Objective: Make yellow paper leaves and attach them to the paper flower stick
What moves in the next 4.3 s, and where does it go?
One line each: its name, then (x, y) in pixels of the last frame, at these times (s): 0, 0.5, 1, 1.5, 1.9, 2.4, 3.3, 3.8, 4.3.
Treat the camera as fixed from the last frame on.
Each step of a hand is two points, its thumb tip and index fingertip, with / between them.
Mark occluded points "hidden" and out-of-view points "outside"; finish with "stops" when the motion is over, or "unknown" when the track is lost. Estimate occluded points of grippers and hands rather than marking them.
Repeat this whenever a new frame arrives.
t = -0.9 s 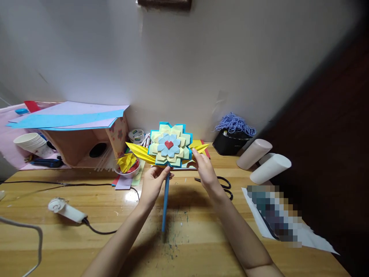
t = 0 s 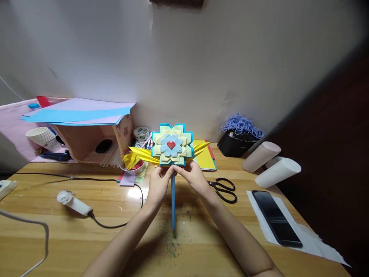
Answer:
left hand: (175, 166)/(174, 165) (154, 155)/(155, 162) (148, 153)/(148, 161) (146, 152)/(146, 160) (141, 150)/(145, 155) (131, 147)/(138, 152) (175, 168)/(173, 164) (174, 168)/(170, 164) (173, 167)/(169, 162)
right hand: (174, 166)/(174, 164) (179, 161)/(178, 160) (174, 167)/(171, 164) (171, 170)/(168, 168) (172, 168)/(171, 166) (172, 169)/(171, 166) (176, 164)/(174, 159) (173, 166)/(172, 166) (188, 155)/(182, 160)

